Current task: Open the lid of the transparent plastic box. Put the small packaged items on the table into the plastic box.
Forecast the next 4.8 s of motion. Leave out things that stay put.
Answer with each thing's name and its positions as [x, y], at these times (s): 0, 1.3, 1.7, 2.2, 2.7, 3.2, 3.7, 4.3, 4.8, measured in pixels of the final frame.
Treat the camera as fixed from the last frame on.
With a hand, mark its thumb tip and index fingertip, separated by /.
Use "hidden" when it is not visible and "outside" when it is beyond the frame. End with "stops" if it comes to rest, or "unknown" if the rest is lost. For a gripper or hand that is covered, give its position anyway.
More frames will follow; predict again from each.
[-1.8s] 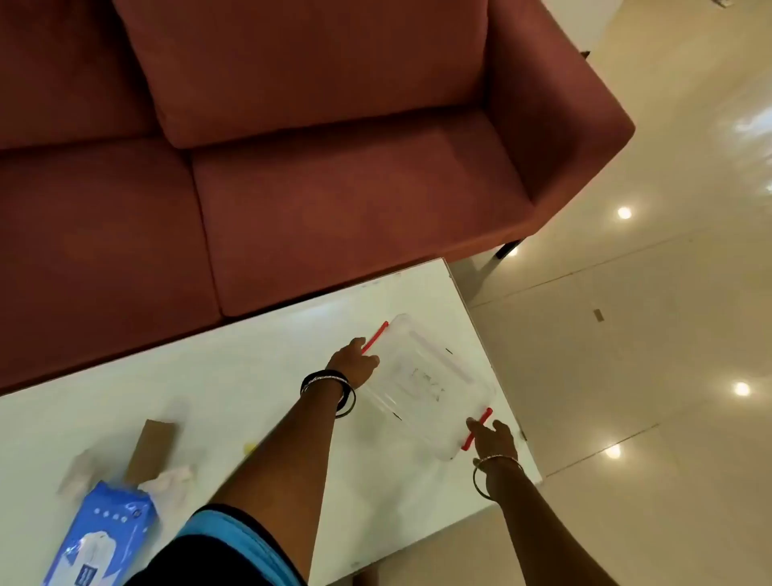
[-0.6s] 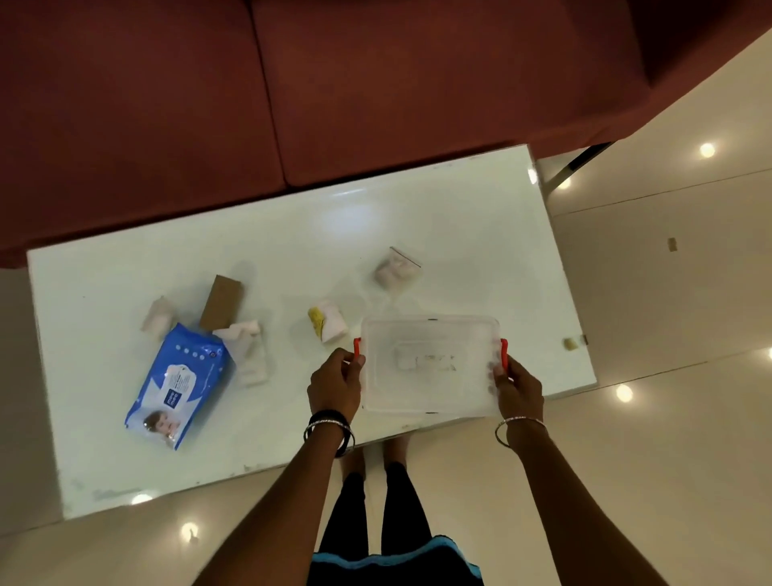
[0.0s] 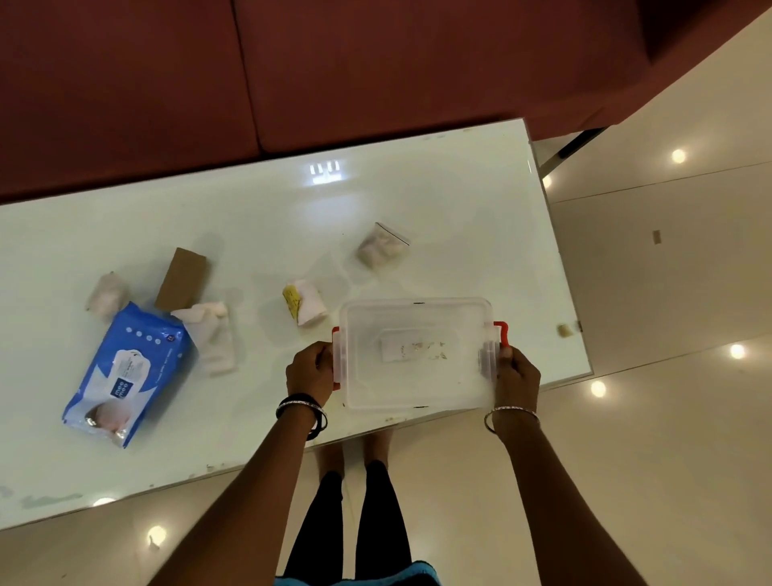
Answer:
clear plastic box with red handles: [417, 353] [413, 355] [406, 355] [415, 360] [412, 363] [412, 363] [393, 357] [385, 355] [385, 355]
clear plastic lid: [417, 353] [425, 354] [454, 345] [551, 336] [533, 270] [487, 255] [493, 251] stops
small zip bag with beige contents: [382, 248] [382, 248] [382, 248] [382, 248] [382, 248] [382, 248] [382, 248] [375, 252] [380, 227]
left hand: [326, 350]/[337, 354] [333, 352]/[343, 358] [330, 353]/[342, 356] [330, 355]/[344, 353] [326, 358]/[340, 352] [325, 361]/[340, 358] [310, 366]/[324, 363] [319, 285]/[296, 304] [292, 290]/[285, 300]
right hand: [503, 351]/[487, 360] [334, 378]/[334, 336] [366, 393]/[386, 321] [595, 335]/[611, 325] [595, 289]/[608, 291] [520, 315]/[529, 311] [480, 310]/[480, 313] [376, 225]/[410, 239] [358, 225]/[378, 225]

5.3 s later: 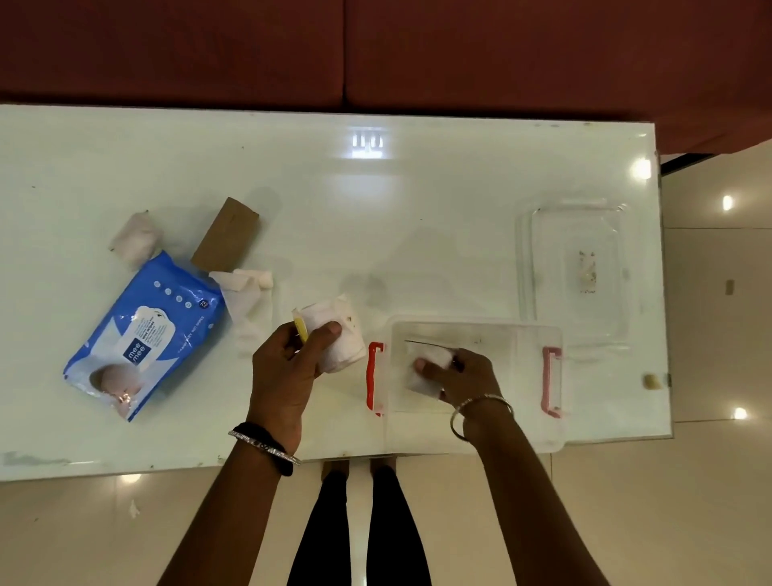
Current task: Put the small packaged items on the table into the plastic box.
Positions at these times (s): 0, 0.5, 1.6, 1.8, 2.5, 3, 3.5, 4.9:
small zip bag with beige contents: [428, 366] [415, 352] stops
white roll with yellow label: [330, 335] [391, 374] [454, 347] stops
brown bandage roll: [226, 236] [226, 236] [226, 236] [226, 236] [224, 238] [217, 222] [218, 217] [439, 401]
small zip bag of white cotton: [135, 237] [135, 237] [135, 237] [135, 237] [147, 233] [115, 228] [129, 237] [355, 356]
left hand: [333, 329]/[328, 324] [401, 377]/[379, 358] [248, 348]/[248, 339] [204, 332]/[205, 322] [172, 245]/[118, 233] [109, 224]/[97, 221] [121, 235]/[109, 232] [337, 359]/[351, 348]
right hand: [412, 364]/[429, 366] [434, 348]/[448, 348] [463, 349]/[478, 339] [403, 331]/[394, 318] [204, 210]/[257, 220] [218, 218]/[225, 229] [197, 238]/[238, 212] [454, 397]/[478, 392]

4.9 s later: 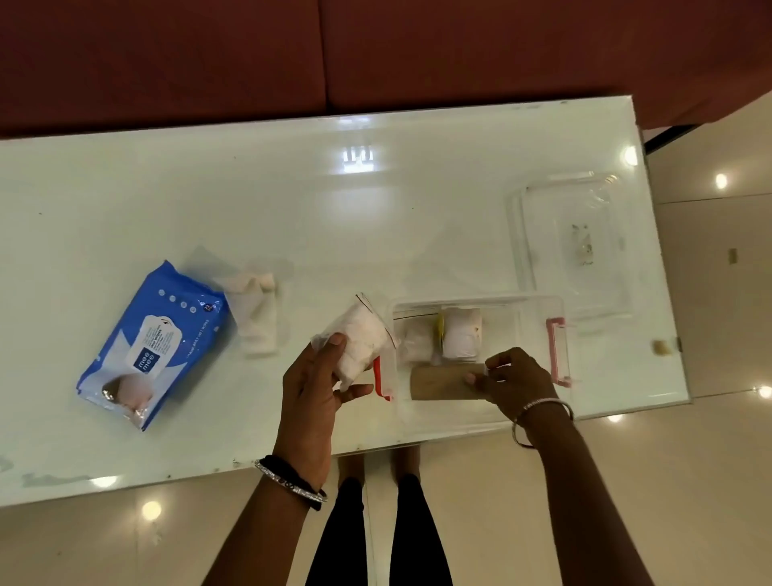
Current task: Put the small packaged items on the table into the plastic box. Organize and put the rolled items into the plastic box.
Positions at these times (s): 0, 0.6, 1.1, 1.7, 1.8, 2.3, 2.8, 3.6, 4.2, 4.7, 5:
brown bandage roll: [448, 382] [434, 383] [420, 384] stops
small zip bag of white cotton: [357, 338] [453, 359] [516, 342] [496, 330] stops
white gauze bandage roll: [253, 308] [253, 308] [253, 308] [253, 308] [253, 308] [253, 308] [258, 285] [283, 271] [335, 322] [342, 340] [343, 347]
left hand: [338, 340]/[352, 331] [435, 365]/[430, 359] [416, 362]/[419, 346] [314, 320]/[316, 307] [278, 300]/[281, 290] [240, 264]/[234, 256] [242, 329]/[250, 310] [280, 276]/[283, 255] [326, 327]/[332, 296] [335, 343]/[341, 323] [340, 352]/[341, 326]
right hand: [462, 378]/[486, 370] [462, 365]/[458, 356] [508, 348]/[529, 333] [497, 318]/[507, 297] [468, 306]/[464, 289] [287, 284]/[282, 257] [261, 288]/[265, 274] [288, 278]/[290, 254] [353, 308]/[345, 299] [359, 334]/[357, 318] [364, 331]/[357, 329]

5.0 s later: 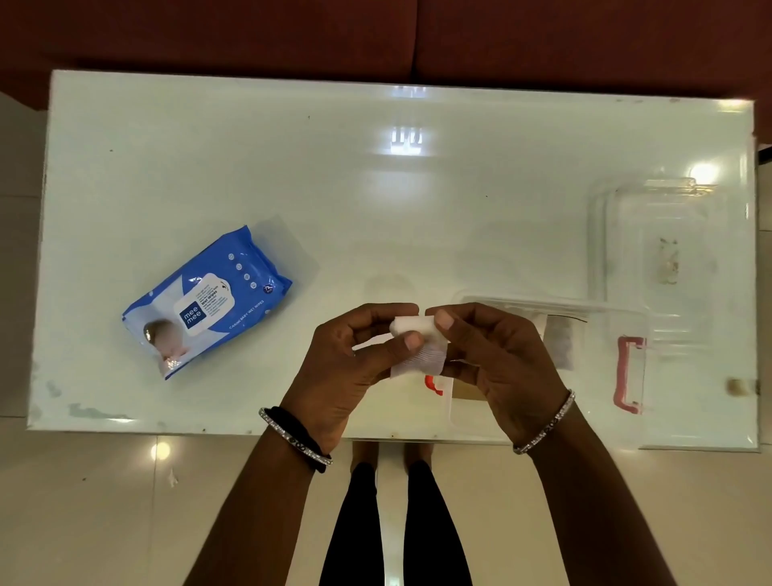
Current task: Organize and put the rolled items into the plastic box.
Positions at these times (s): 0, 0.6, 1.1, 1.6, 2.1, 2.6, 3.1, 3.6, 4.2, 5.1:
white gauze bandage roll: [417, 333] [413, 343] [410, 350] [415, 353] [415, 354] [412, 355] [421, 351] [428, 350] [458, 377] [543, 381]
left hand: [416, 339]/[413, 311] [413, 348]/[407, 322] [404, 344]/[407, 329] [410, 343]/[411, 335] [413, 343]/[411, 330] [413, 356]/[411, 328] [414, 340]/[418, 334] [412, 363]/[421, 337] [457, 393]/[450, 352] [463, 360]/[443, 353]
right hand: [445, 320]/[429, 316] [441, 328]/[425, 322] [427, 365]/[427, 322] [430, 369]/[427, 331] [438, 352]/[429, 336] [435, 345]/[423, 332] [437, 356]/[433, 329] [438, 359]/[439, 333] [461, 389]/[454, 356] [524, 392]/[548, 389]

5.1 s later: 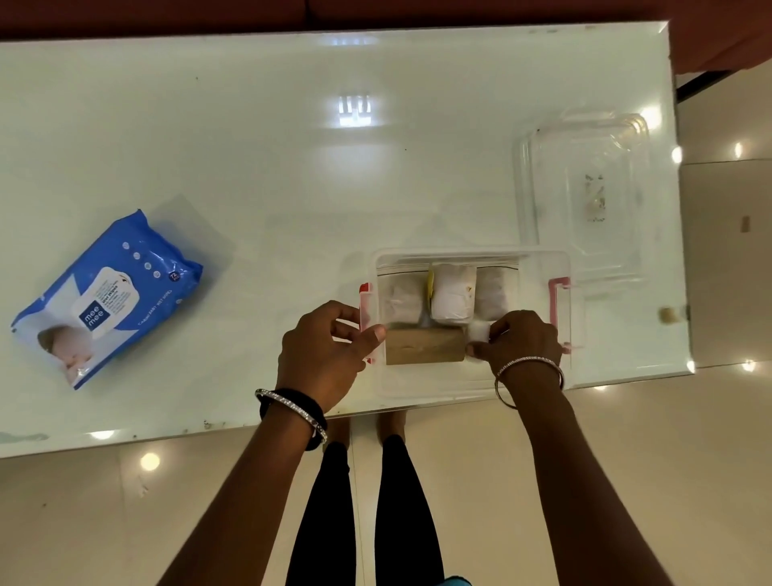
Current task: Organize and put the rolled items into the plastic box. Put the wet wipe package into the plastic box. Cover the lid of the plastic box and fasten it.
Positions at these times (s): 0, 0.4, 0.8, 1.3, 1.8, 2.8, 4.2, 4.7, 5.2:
blue wet wipes pack: [106, 298] [106, 298] [106, 298] [106, 298] [112, 300] [381, 301] [470, 315] stops
left hand: [385, 324]/[366, 320] [354, 320]/[348, 320] [206, 322]/[206, 315] [18, 370]/outside [55, 339]/[67, 358] [276, 299]/[298, 301] [440, 345]/[438, 279] [483, 324]/[467, 270] [564, 130]/[557, 121]
right hand: [463, 348]/[487, 343] [502, 329]/[496, 331] [328, 259]/[325, 254] [165, 242]/[185, 243] [167, 240]/[176, 257] [489, 277]/[464, 285] [497, 334]/[520, 285] [507, 308]/[514, 271] [610, 282]/[628, 286]

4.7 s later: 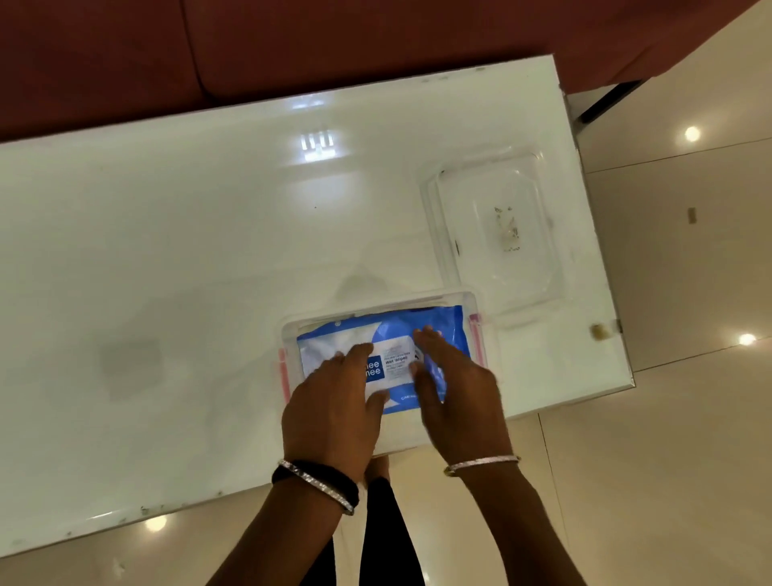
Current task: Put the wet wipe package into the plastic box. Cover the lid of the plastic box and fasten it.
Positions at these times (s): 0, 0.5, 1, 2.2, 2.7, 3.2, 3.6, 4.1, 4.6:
clear plastic lid: [501, 230] [501, 230] [502, 222] [401, 369] [402, 365] stops
left hand: [392, 381]/[372, 328] [450, 179]/[447, 169] [467, 139]/[448, 140] [298, 395]/[273, 331] [303, 382]/[269, 345] [301, 393]/[271, 363] [299, 392]/[279, 368] [298, 386]/[278, 365] [293, 386]/[262, 350]
right hand: [412, 362]/[418, 322] [529, 311]/[551, 311] [570, 287]/[565, 290] [489, 356]/[508, 325] [492, 360]/[509, 331] [487, 359]/[503, 328] [479, 361]/[490, 333] [485, 366]/[473, 347] [483, 367]/[474, 345]

